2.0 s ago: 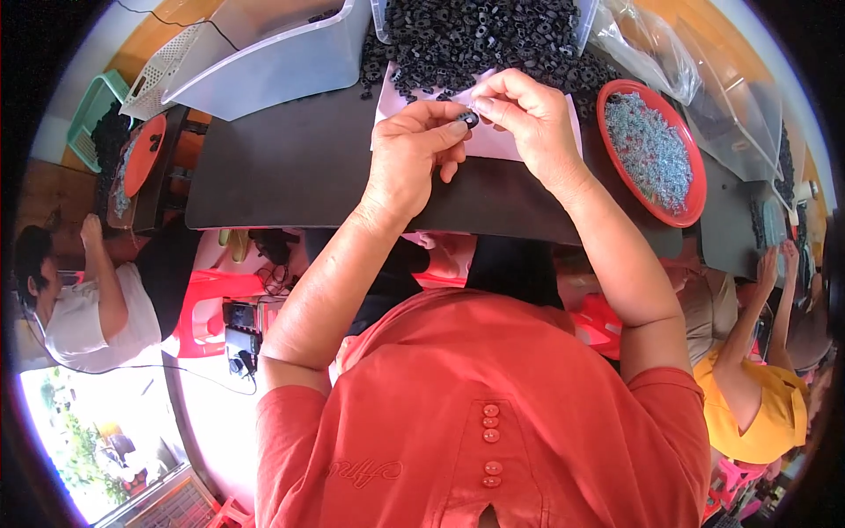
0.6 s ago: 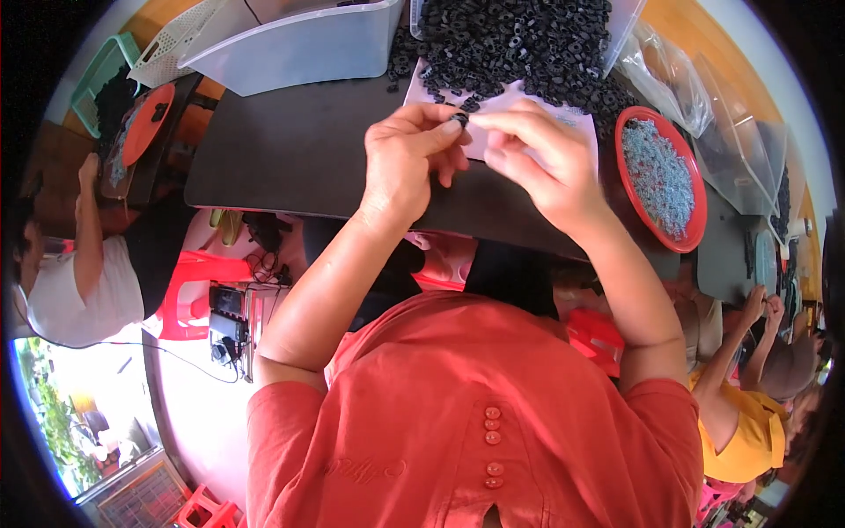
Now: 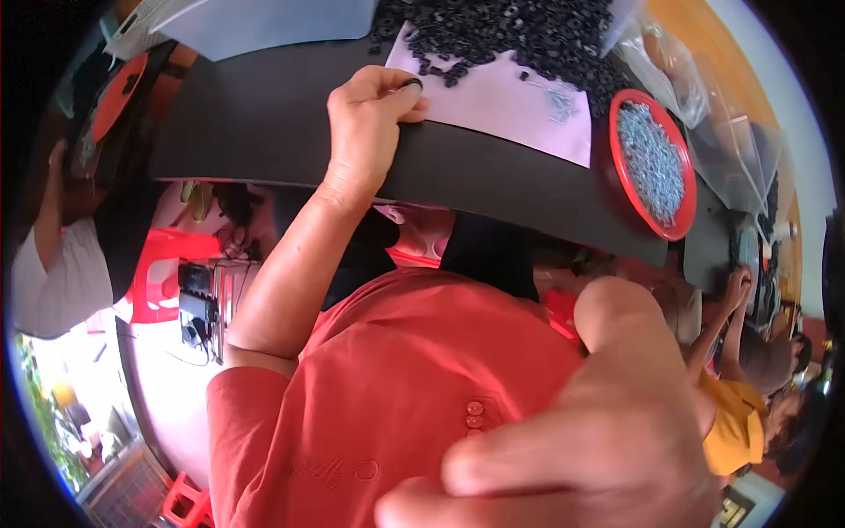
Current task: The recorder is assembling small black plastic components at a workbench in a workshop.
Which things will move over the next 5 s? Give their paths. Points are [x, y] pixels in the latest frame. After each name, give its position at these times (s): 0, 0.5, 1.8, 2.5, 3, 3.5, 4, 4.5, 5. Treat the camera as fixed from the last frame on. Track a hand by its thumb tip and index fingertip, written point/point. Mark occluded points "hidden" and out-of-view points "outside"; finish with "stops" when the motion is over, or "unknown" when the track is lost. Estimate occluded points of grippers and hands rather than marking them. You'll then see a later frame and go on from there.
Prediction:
small black plastic part: [412, 83] [418, 99] [422, 44] [446, 50] [472, 70] [482, 80] [482, 82] [485, 88] [473, 86]
left hand: [409, 85]/[413, 82] [419, 103]/[420, 98] [410, 44]/[416, 43] [439, 54]/[441, 52] [467, 74]/[469, 67] [475, 84]/[477, 76] [476, 91]/[476, 82] [481, 94]/[482, 85] [471, 92]/[472, 84]
right hand: [529, 417]/[532, 410] [451, 66]/[443, 65] [411, 98]/[407, 101] [444, 120]/[448, 118] [498, 76]/[503, 84] [503, 82]/[508, 84] [501, 81]/[501, 86] [504, 87]/[501, 87] [493, 92]/[493, 82]

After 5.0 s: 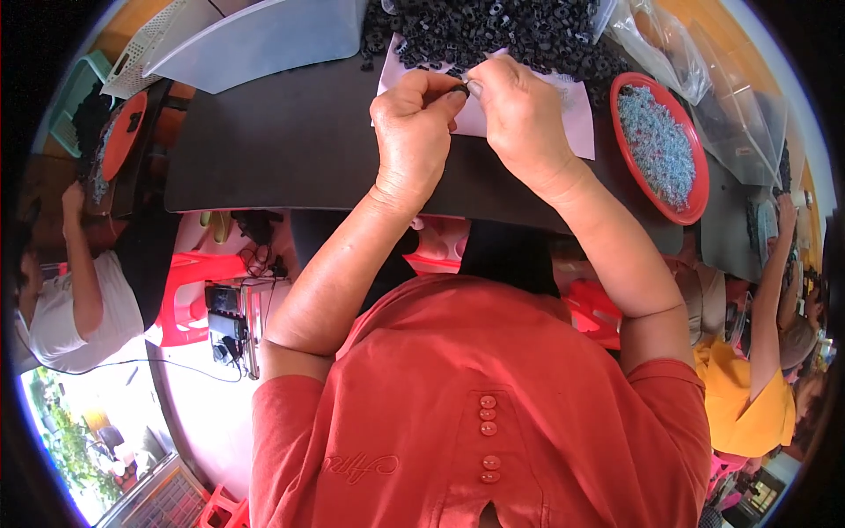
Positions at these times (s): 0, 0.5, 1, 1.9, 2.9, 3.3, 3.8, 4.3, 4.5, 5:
small black plastic part: [461, 88] [466, 89] [459, 80] outside hidden hidden hidden hidden hidden hidden
small black plastic part: hidden hidden hidden hidden [444, 90] [422, 92] [415, 95] [444, 98] [461, 100] [465, 100]
tiny metal spring clip: hidden hidden hidden hidden hidden hidden hidden [497, 79] [468, 88] [466, 92]
left hand: [460, 94]/[460, 86] [459, 96]/[458, 89] [454, 82]/[457, 79] outside [425, 64]/[410, 63] [423, 98]/[419, 80] [419, 102]/[412, 89] [451, 109]/[445, 96] [465, 112]/[459, 99] [466, 108]/[458, 100]
right hand: [481, 92]/[479, 82] [480, 95]/[478, 81] [470, 97]/[473, 70] [505, 69]/[504, 57] [531, 78]/[531, 74] [529, 83]/[526, 78] [536, 87]/[531, 78] [503, 84]/[507, 82] [486, 94]/[489, 88] [479, 95]/[483, 88]

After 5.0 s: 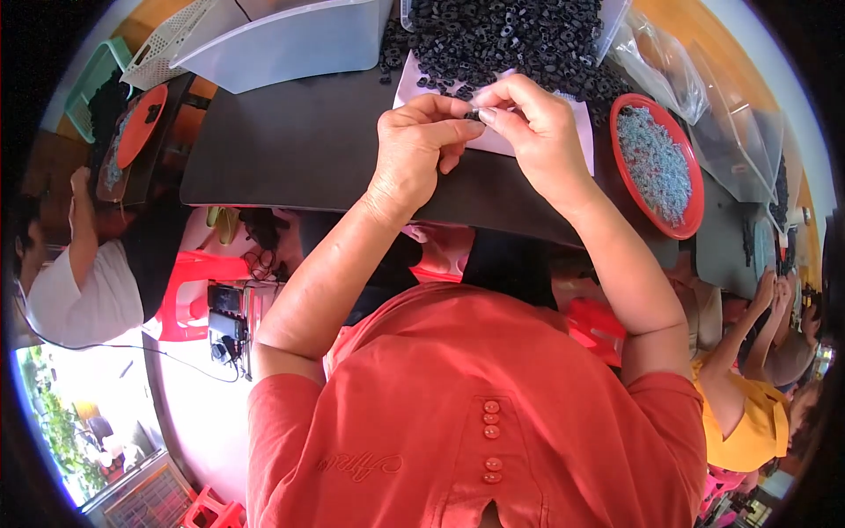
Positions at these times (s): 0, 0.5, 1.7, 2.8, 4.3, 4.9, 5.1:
small black plastic part: [473, 116] [471, 121] [456, 109] [447, 61] [482, 80] stops
left hand: [473, 124]/[467, 116] [474, 130]/[469, 120] [455, 115]/[456, 115] [441, 61]/[444, 60] [476, 84]/[479, 79] [479, 91]/[479, 82] [480, 92]/[481, 84]
right hand: [486, 111]/[490, 105] [487, 110]/[481, 104] [520, 106]/[512, 96] [446, 122]/[440, 121] [495, 75]/[484, 68] [497, 77]/[483, 72] [498, 80]/[486, 76]

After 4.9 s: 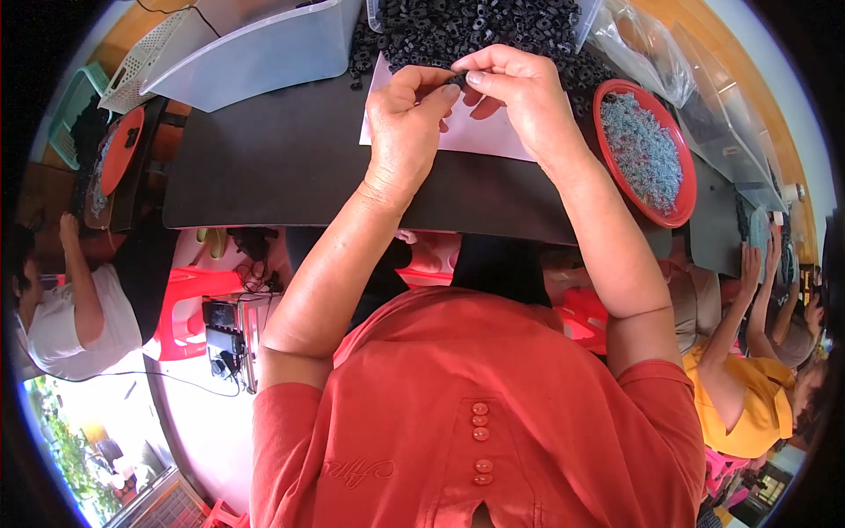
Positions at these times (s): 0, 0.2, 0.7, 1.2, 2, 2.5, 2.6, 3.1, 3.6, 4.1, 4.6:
right hand: [471, 74]/[456, 70] [473, 76]/[460, 74] [476, 79]/[468, 74] [476, 86]/[476, 81] [477, 84]/[474, 83] [481, 86]/[469, 88] [481, 85]/[468, 89] [473, 87]/[467, 81] [473, 87]/[463, 77] [473, 89]/[462, 79] [466, 93]/[460, 82]

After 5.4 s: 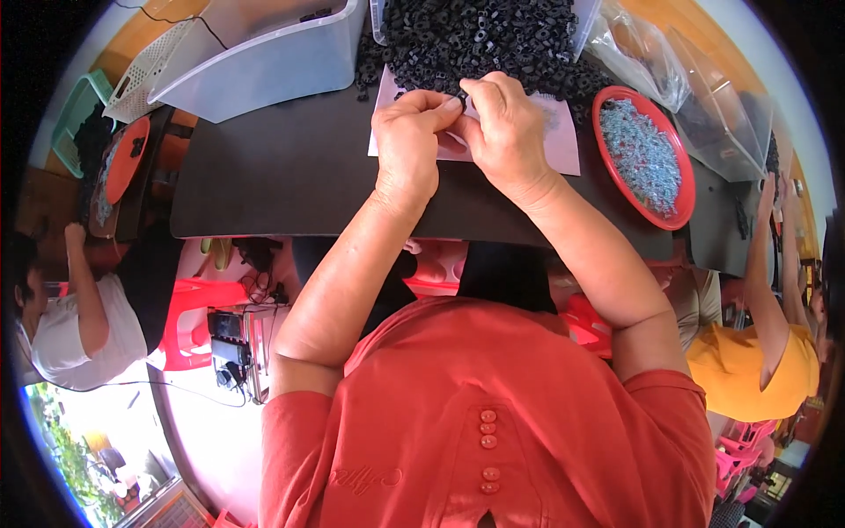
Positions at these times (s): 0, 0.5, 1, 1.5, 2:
left hand: [455, 101]/[458, 103] [421, 76]/[425, 78] [435, 74]/[436, 62] [508, 112]/[512, 101] [479, 90]/[474, 84]
right hand: [459, 115]/[467, 92] [455, 102]/[469, 69] [554, 52]/[552, 46] [581, 49]/[573, 42] [508, 74]/[515, 81]

